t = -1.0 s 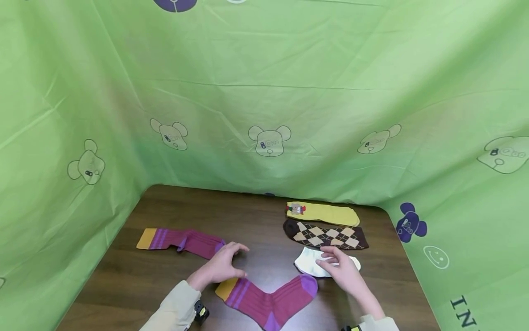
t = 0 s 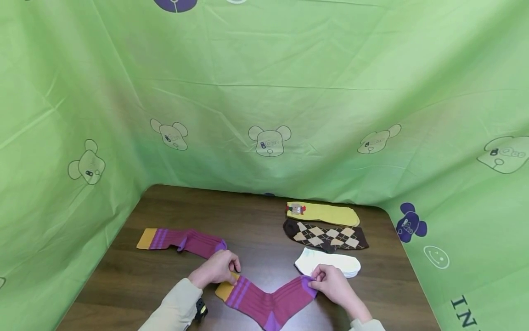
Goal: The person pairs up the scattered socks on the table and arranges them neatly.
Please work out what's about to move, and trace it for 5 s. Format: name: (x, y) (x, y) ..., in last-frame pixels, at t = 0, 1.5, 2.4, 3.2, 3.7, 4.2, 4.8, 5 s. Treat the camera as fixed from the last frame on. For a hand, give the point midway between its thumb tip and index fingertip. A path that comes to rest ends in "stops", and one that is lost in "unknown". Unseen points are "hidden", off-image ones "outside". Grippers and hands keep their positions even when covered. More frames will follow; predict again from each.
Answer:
purple sock with orange cuff: (271, 303) (280, 282) (305, 273) (331, 286) (333, 295) stops
left hand: (241, 282) (253, 258) (268, 262) (292, 280) (295, 291) (293, 292) (288, 286) (287, 289)
right hand: (317, 285) (328, 278) (359, 267) (384, 276) unknown

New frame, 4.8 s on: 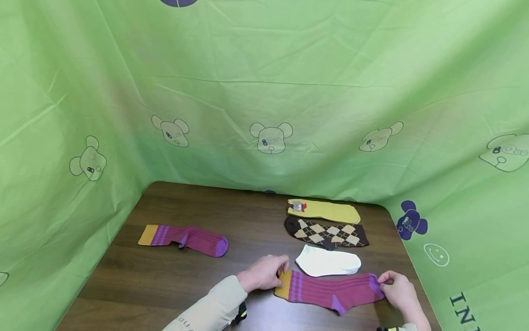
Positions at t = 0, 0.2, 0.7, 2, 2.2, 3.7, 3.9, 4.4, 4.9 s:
left hand: (289, 283) (288, 285) (286, 285) (286, 252) (282, 248) (215, 225) (203, 222) (182, 220) (169, 237)
right hand: (388, 287) (387, 285) (396, 283) (359, 247) (351, 244) (289, 236) (278, 236) (251, 236) (229, 250)

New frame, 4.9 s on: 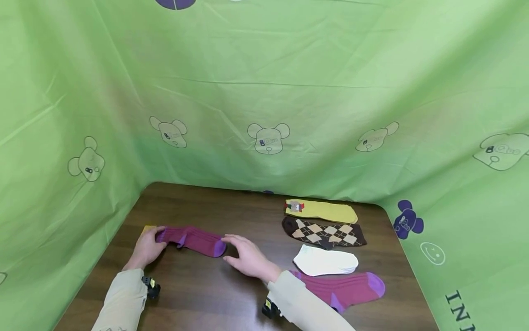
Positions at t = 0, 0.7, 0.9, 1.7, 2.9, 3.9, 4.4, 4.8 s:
purple sock with orange cuff: (184, 236) (187, 240) (190, 244) (195, 251) (200, 246) (220, 229) (232, 222) (240, 220)
left hand: (167, 237) (168, 242) (169, 241) (169, 242) (172, 235) (185, 220) (196, 215) (206, 214)
right hand: (227, 250) (227, 259) (232, 260) (238, 258) (242, 249) (271, 232) (284, 225) (292, 222)

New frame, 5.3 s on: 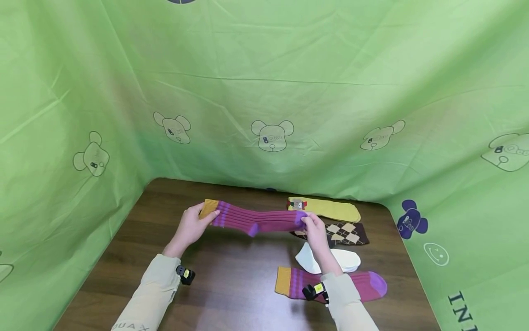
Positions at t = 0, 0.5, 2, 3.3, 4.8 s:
purple sock with orange cuff: (254, 220) (266, 223) (306, 236) (333, 267) (335, 288)
left hand: (220, 212) (232, 217) (265, 235) (292, 266) (290, 283)
right hand: (307, 220) (320, 220) (363, 225) (389, 244) (388, 275)

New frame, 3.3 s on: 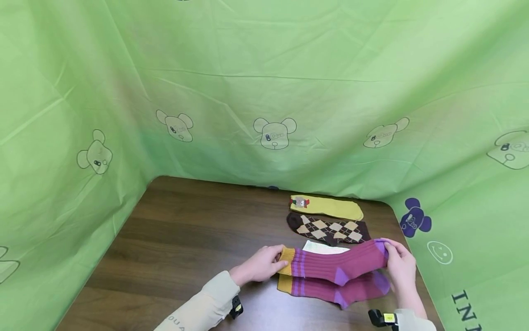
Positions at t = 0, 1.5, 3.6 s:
purple sock with orange cuff: (336, 266) (338, 286) hidden
left hand: (294, 264) (292, 281) unknown
right hand: (392, 243) (391, 274) unknown

